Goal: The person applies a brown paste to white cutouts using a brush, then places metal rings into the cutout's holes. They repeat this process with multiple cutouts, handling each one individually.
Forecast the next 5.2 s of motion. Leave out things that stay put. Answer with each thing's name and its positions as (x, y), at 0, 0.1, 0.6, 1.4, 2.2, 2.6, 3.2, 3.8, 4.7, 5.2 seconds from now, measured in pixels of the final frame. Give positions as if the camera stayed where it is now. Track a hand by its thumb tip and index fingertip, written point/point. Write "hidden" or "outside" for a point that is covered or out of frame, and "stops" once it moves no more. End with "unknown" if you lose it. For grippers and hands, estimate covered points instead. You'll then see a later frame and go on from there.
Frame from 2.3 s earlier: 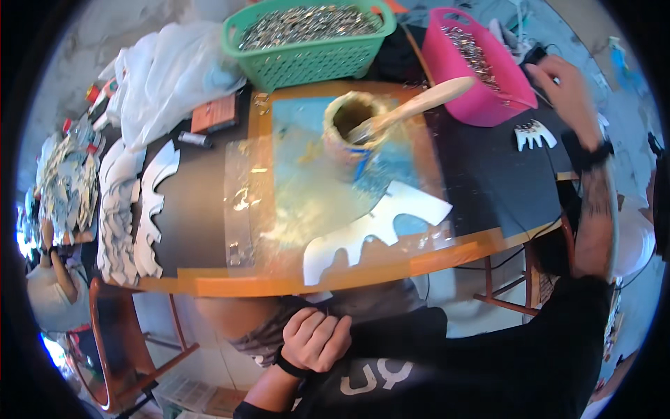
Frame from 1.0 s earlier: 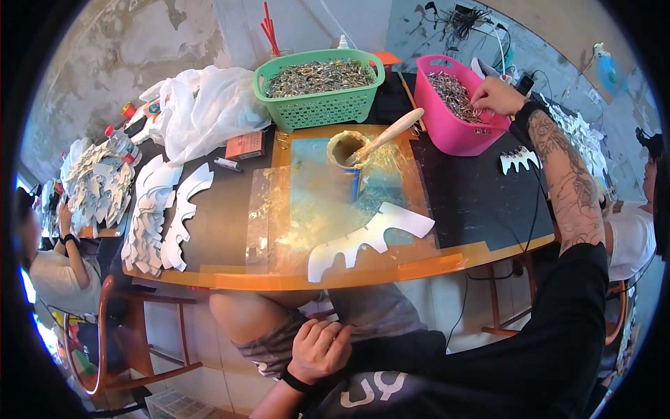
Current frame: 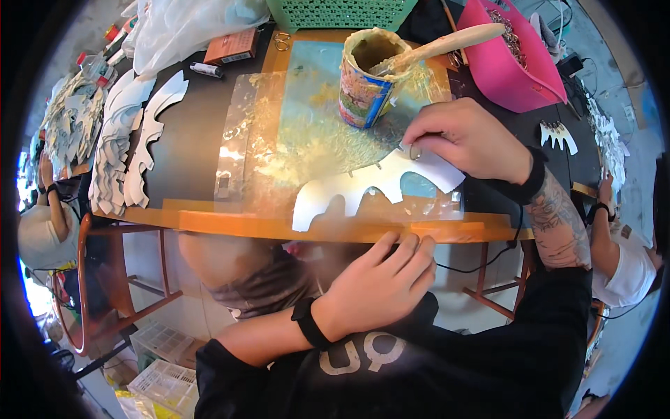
oval metal ring: (414, 152) (407, 149) (401, 144) stops
oval metal ring: hidden hidden hidden (442, 125) (447, 139) (393, 161) (375, 166) stops
left hand: (413, 280)/(420, 260) (411, 282)/(419, 263) (418, 277)/(425, 263) (386, 284)/(389, 262) (416, 273)/(416, 227) (412, 262)/(416, 226) (408, 260)/(416, 229) (409, 259)/(416, 226) (370, 279)/(370, 261) (356, 280)/(354, 261)
right hand: (424, 145)/(413, 140) (414, 145)/(404, 140) (429, 152)/(408, 140) (441, 186)/(413, 159) (456, 141)/(463, 129) (405, 164)/(412, 159) (422, 204)/(393, 176) (418, 199)/(399, 172) outside outside

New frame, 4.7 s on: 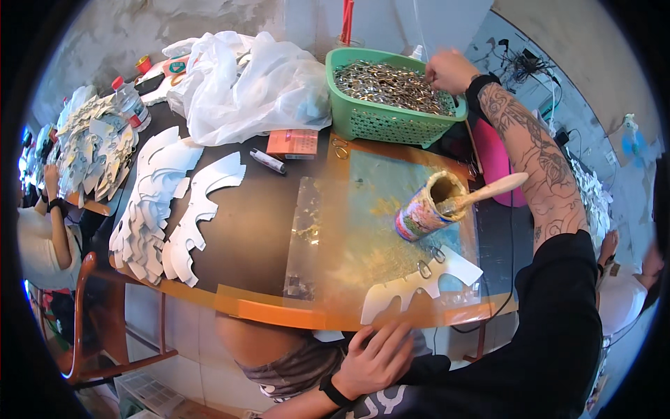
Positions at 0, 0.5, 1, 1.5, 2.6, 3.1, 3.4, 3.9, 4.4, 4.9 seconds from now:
oval metal ring: hidden hidden (482, 218) (426, 279) (402, 276) stops
oval metal ring: hidden hidden hidden hidden (464, 243) (464, 243) (470, 241) (435, 261) (386, 283) (389, 279)
left hand: (405, 355)/(409, 341) (395, 357)/(397, 342) (409, 381)/(415, 370) (417, 393)/(423, 382) (414, 353)/(409, 321) (407, 353)/(406, 324) (403, 353)/(407, 325) (398, 348)/(407, 323) (400, 347)/(411, 318) (401, 347)/(411, 319)
right hand: (434, 85)/(431, 82) (440, 79)/(432, 74) (490, 217)/(486, 208) (440, 280)/(438, 274) (423, 310)/(410, 286) (474, 269)/(473, 254) (480, 249)/(482, 240) (447, 279)/(452, 275) (409, 305)/(400, 294) (415, 312)/(392, 291)

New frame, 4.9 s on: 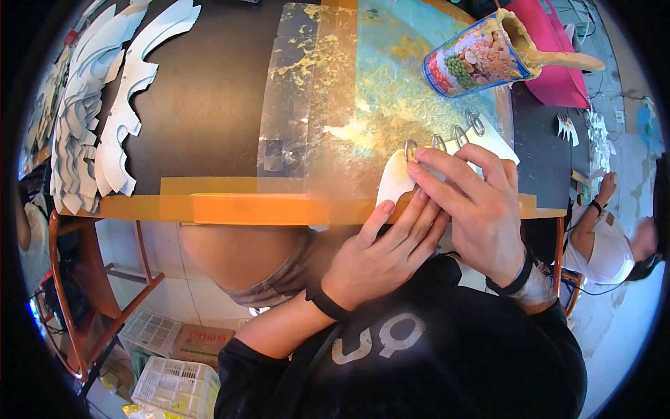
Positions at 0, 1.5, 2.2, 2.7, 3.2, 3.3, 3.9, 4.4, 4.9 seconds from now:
white scalloped cutout: (440, 155) (458, 154) (542, 152) (582, 163) stops
white scalloped cutout: (136, 75) (136, 75) (136, 75) (136, 75) (136, 75) (136, 75) (115, 91) (554, 249) (480, 165)
oval metal ring: (476, 125) (460, 122) (547, 138) (565, 144) hidden hidden hidden hidden hidden
oval metal ring: (461, 137) (436, 136) (538, 141) (560, 144) hidden hidden hidden hidden hidden
oval metal ring: (439, 145) (403, 141) (529, 140) (554, 142) hidden hidden hidden hidden hidden
oval metal ring: (411, 151) (367, 144) (519, 138) (549, 140) hidden hidden hidden hidden hidden
left hand: (420, 246)/(436, 209) (388, 280)/(404, 258) (360, 283)/(363, 262) (265, 254)/(259, 224) (107, 191)/(100, 183) (113, 182)/(105, 176) (86, 160)/(77, 155) (512, 313)/(568, 299) (384, 136)/(371, 102)
right hand: (449, 200)/(421, 168) (501, 139)/(499, 131) (573, 168)/(572, 160) (583, 162)/(591, 159) (585, 218)/(589, 213) (569, 201)/(577, 196) (552, 181)/(552, 176) (551, 182)/(551, 179) (577, 172)/(582, 159)

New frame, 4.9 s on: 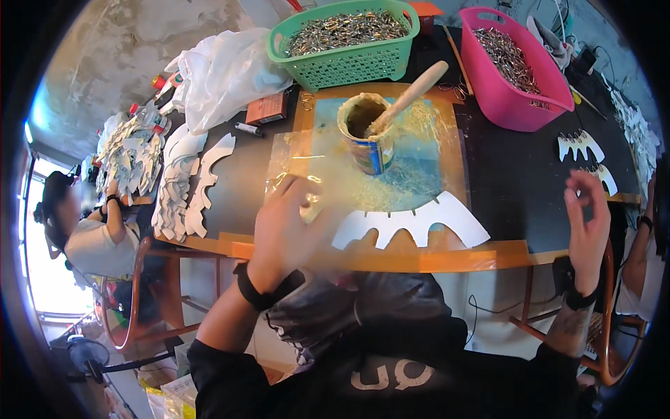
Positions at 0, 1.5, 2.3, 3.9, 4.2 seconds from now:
wooden-handled brush: (408, 97) (411, 73) (373, 117) (494, 29) outside
colorful can of paste: (368, 134) (339, 128) (329, 138) (306, 136) (307, 139)
left hand: (331, 211)/(316, 192) (339, 151)/(326, 103) (333, 161)/(318, 114) (313, 168)/(293, 120) (311, 170)/(296, 120)
right hand: (569, 193)/(574, 173) (438, 72)/(412, 50) (378, 128)/(358, 107) (544, 43)/(520, 15) unknown

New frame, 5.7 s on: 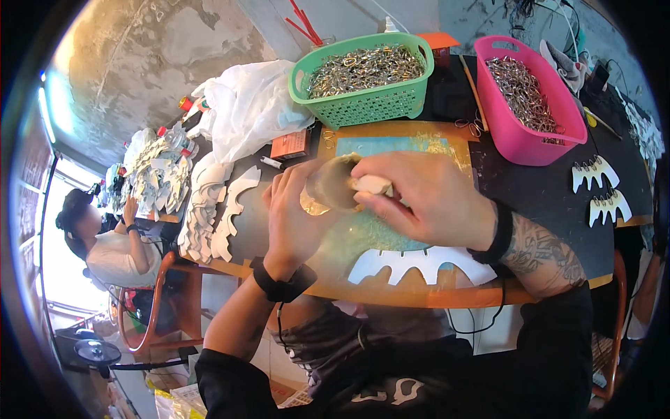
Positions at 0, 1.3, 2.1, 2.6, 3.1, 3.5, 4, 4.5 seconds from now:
wooden-handled brush: (371, 184) (478, 112) (488, 58) (563, 75) (408, 254) (411, 256) (415, 256) (388, 265)
colorful can of paste: (331, 186) (320, 171) (349, 162) (363, 158) stops
left hand: (346, 208)/(323, 162) (337, 200)/(311, 160) (365, 195)/(341, 150) (355, 196)/(331, 158) (420, 336)/(419, 289) (424, 340)/(427, 293) (423, 336)/(424, 291) (422, 333)/(420, 290)
right hand: (363, 203)/(366, 181) (512, 103)/(490, 88) (545, 48)/(519, 30) (621, 116)/(597, 88) (423, 252)/(427, 241) (427, 254)/(430, 249) (425, 250)/(431, 242) (412, 259)/(413, 250)

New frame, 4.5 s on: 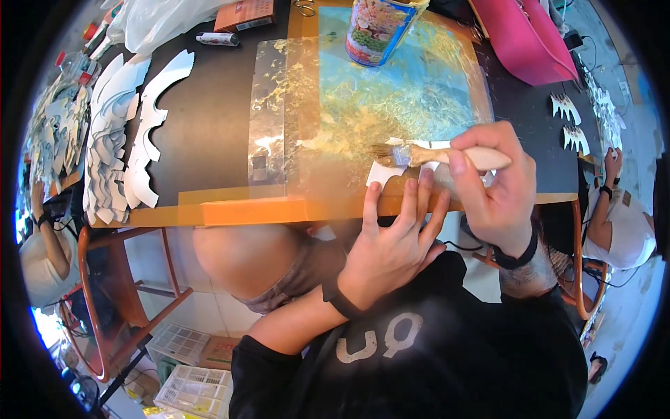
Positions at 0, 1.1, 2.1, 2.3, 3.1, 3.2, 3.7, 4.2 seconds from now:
wooden-handled brush: (440, 157) (490, 148) (555, 27) outside outside outside (532, 15) (576, 150)
left hand: (439, 245)/(438, 194) (435, 242)/(436, 196) (425, 233)/(432, 192) (423, 232)/(431, 194) (428, 237)/(437, 200) (427, 237)/(437, 200) (423, 234)/(437, 198) (418, 226)/(435, 189)
right hand: (476, 148)/(481, 136) (506, 143)/(509, 134) (577, 30)/(573, 22) outside outside outside (549, 6)/(542, 3) (611, 142)/(603, 130)

